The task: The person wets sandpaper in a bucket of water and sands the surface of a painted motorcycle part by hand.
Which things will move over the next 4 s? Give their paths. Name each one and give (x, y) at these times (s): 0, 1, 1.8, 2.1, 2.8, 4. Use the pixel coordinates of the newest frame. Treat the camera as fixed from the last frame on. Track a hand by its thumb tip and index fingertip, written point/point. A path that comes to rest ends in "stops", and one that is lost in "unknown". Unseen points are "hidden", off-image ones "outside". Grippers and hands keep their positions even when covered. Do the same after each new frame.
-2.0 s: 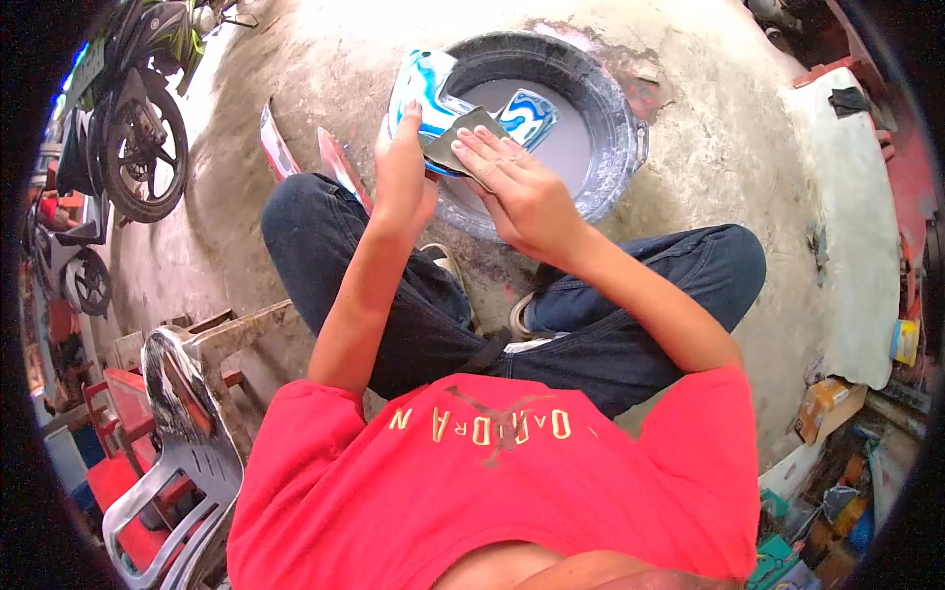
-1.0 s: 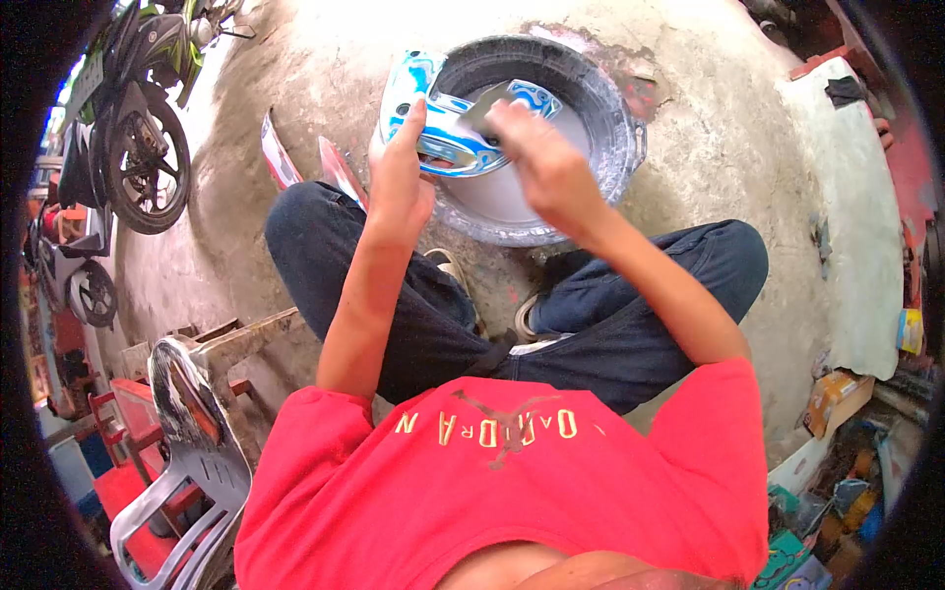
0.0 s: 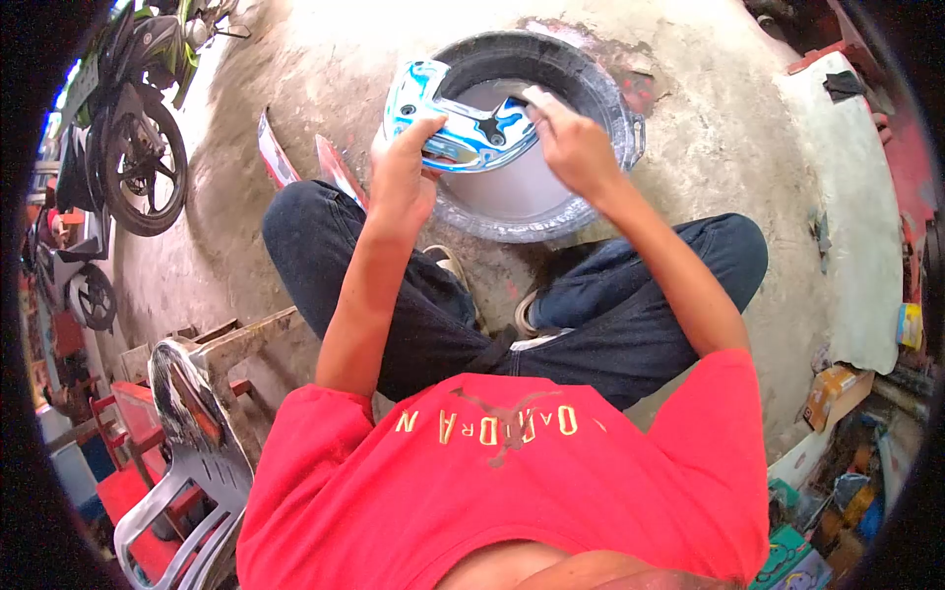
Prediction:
blue and white motorcycle part: (464, 131) (476, 148) (475, 149) (454, 136) (451, 120) (460, 121)
dark sandpaper piece: (523, 97) (481, 113) (561, 109) (560, 139) (523, 168) (498, 108)
left hand: (436, 116)/(430, 101) (408, 104)/(458, 99) (442, 99)/(457, 110) (445, 113)/(431, 102) (439, 105)/(419, 94) (431, 109)/(430, 101)
right hand: (537, 118)/(529, 99) (508, 145)/(490, 107) (562, 97)/(559, 109) (550, 128)/(551, 134) (517, 174)/(525, 175) (515, 122)/(501, 100)

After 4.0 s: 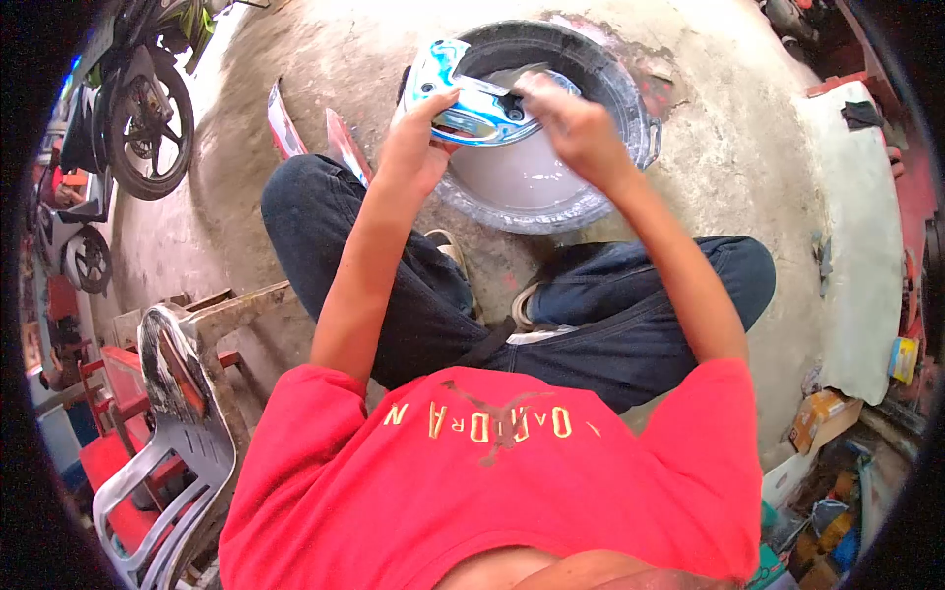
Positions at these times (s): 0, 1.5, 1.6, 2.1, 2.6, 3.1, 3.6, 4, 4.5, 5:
blue and white motorcycle part: (478, 103) (510, 145) (495, 149) (516, 163) (498, 154) (519, 161) (490, 153) (497, 159) (474, 117) (477, 101)
dark sandpaper piece: (518, 94) (513, 78) (496, 97) (541, 62) (509, 94) (535, 68) (513, 102) (512, 104) (482, 98) (542, 65)
left hand: (449, 88)/(449, 80) (461, 78)/(503, 108) (452, 74)/(497, 103) (476, 85)/(515, 114) (474, 81)/(513, 116) (490, 84)/(522, 121) (474, 79)/(508, 113) (476, 85)/(509, 120) (431, 74)/(457, 76) (434, 80)/(437, 73)
right hand: (535, 110)/(523, 87) (528, 111)/(517, 79) (508, 143)/(489, 109) (558, 97)/(539, 67) (514, 139)/(490, 109) (541, 98)/(533, 74) (504, 140)/(492, 109) (507, 135)/(493, 110) (508, 131)/(493, 103) (546, 108)/(531, 78)

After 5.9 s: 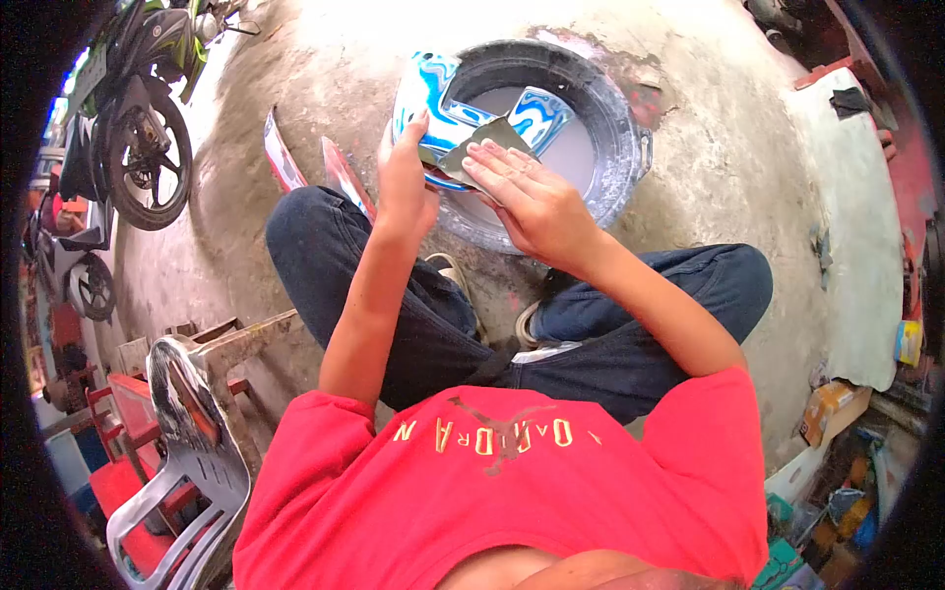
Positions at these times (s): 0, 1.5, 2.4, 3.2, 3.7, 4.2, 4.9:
blue and white motorcycle part: (467, 122) (470, 120) (469, 106) (457, 95) (471, 97) (481, 96) (471, 126)
dark sandpaper piece: (481, 147) (480, 144) (514, 124) (491, 114) (517, 104) (510, 101) (569, 88)
left hand: (421, 113)/(425, 99) (432, 116)/(435, 103) (479, 124)/(469, 119) (466, 114)/(457, 116) (473, 117)/(466, 116) (484, 121)/(474, 120) (434, 101)/(439, 99)
right hand: (507, 180)/(479, 153) (506, 180)/(480, 154) (505, 139)/(501, 114) (498, 138)/(496, 110) (505, 130)/(500, 104) (507, 121)/(506, 97) (604, 58)/(581, 69)

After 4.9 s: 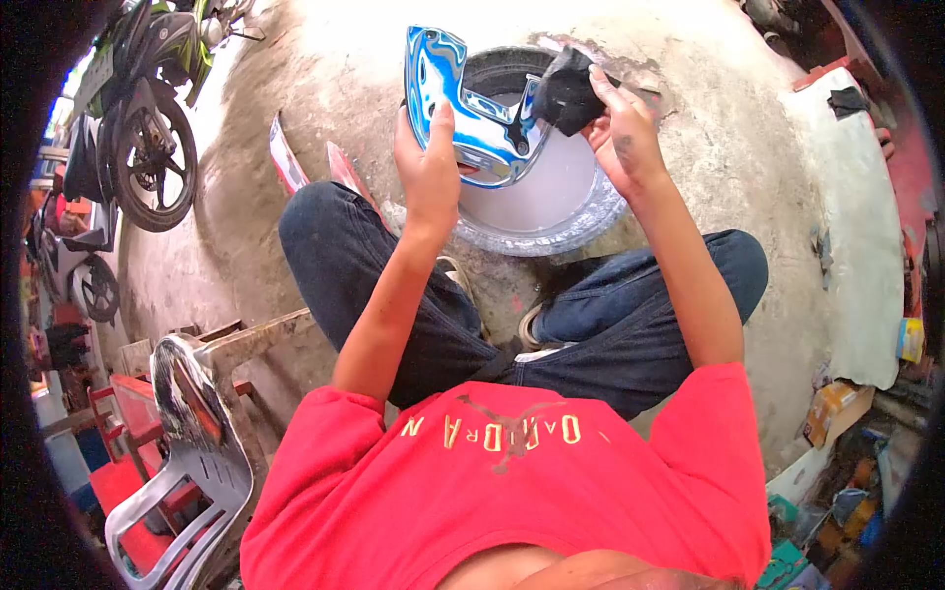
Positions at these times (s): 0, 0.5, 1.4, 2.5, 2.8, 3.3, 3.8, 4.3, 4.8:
dark sandpaper piece: (569, 91) (517, 116) (543, 101) (540, 103) (535, 106) (513, 122) (483, 171) (522, 117) (499, 134)
left hand: (441, 104)/(445, 102) (418, 110)/(416, 97) (437, 115)/(440, 101) (439, 123)/(442, 111) (441, 123)/(443, 112) (426, 123)/(426, 114) (427, 124)/(427, 112) (435, 126)/(434, 114) (420, 123)/(418, 112)
right hand: (602, 62)/(580, 73) (542, 133)/(533, 108) (554, 122)/(549, 95) (549, 142)/(533, 114) (559, 144)/(535, 109) (543, 156)/(520, 126) (514, 195)/(483, 165) (549, 143)/(527, 114) (533, 170)/(509, 138)

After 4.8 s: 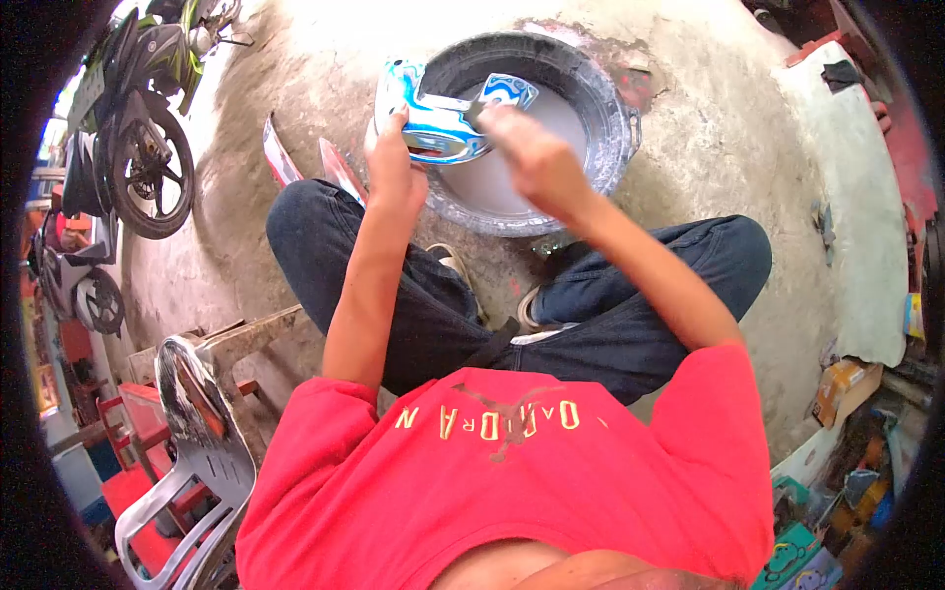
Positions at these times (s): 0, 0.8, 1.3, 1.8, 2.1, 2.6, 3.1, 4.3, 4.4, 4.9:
blue and white motorcycle part: (444, 121) (449, 117) (472, 121) (461, 125) (467, 124) (453, 124) (464, 109) (459, 120) (443, 120) (461, 124)
dark sandpaper piece: (477, 114) (463, 160) (511, 90) (488, 103) (507, 84) (479, 122) (461, 149) (500, 81) (464, 120) (485, 94)
left hand: (400, 109)/(398, 99) (415, 109)/(414, 97) (449, 113)/(460, 101) (442, 111)/(453, 98) (438, 105)/(442, 86) (419, 96)/(443, 93) (430, 105)/(442, 99) (393, 98)/(438, 86) (396, 100)/(438, 87) (406, 97)/(435, 90)
right hand: (514, 146)/(486, 117) (499, 156)/(466, 130) (528, 110)/(513, 83) (511, 138)/(492, 108) (531, 121)/(516, 89) (509, 123)/(503, 97) (494, 173)/(461, 140) (513, 131)/(493, 95) (499, 153)/(469, 118) (510, 132)/(489, 98)

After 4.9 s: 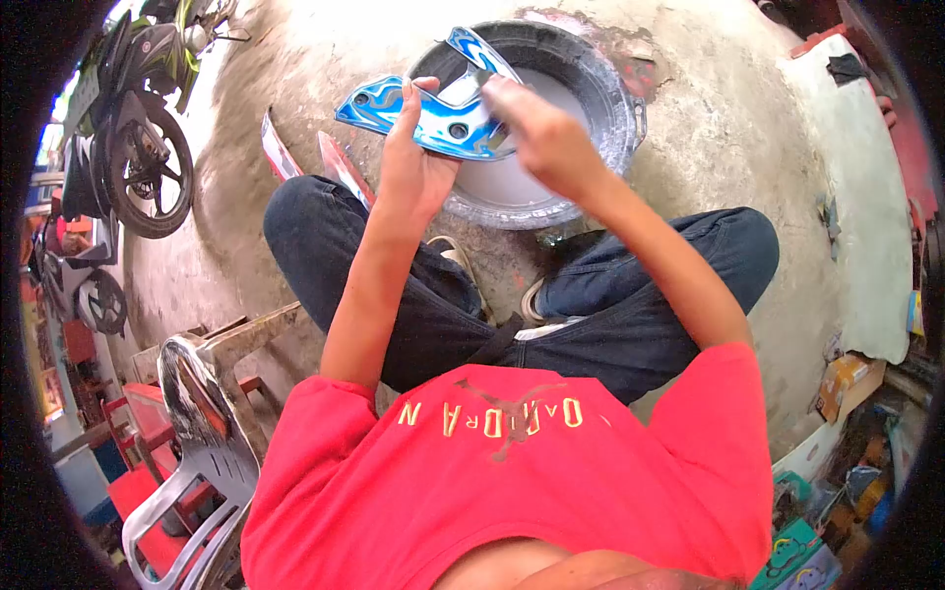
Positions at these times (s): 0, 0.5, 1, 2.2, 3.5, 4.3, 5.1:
blue and white motorcycle part: (461, 115) (475, 111) (461, 104) (393, 92) (479, 104) (486, 96) (468, 101)
dark sandpaper piece: (486, 84) (558, 93) (531, 128) (534, 95) (452, 25) (516, 19) (459, 52)
left hand: (403, 88)/(434, 81) (412, 83)/(442, 76) (445, 105)/(448, 91) (349, 83)/(366, 73) (461, 52)/(481, 70) (451, 59)/(476, 62) (416, 49)/(451, 55)
right hand: (512, 122)/(490, 88) (543, 76)/(526, 83) (529, 91)/(513, 102) (527, 79)/(530, 91) (482, 56)/(463, 25) (519, 46)/(508, 22) (485, 76)/(463, 51)

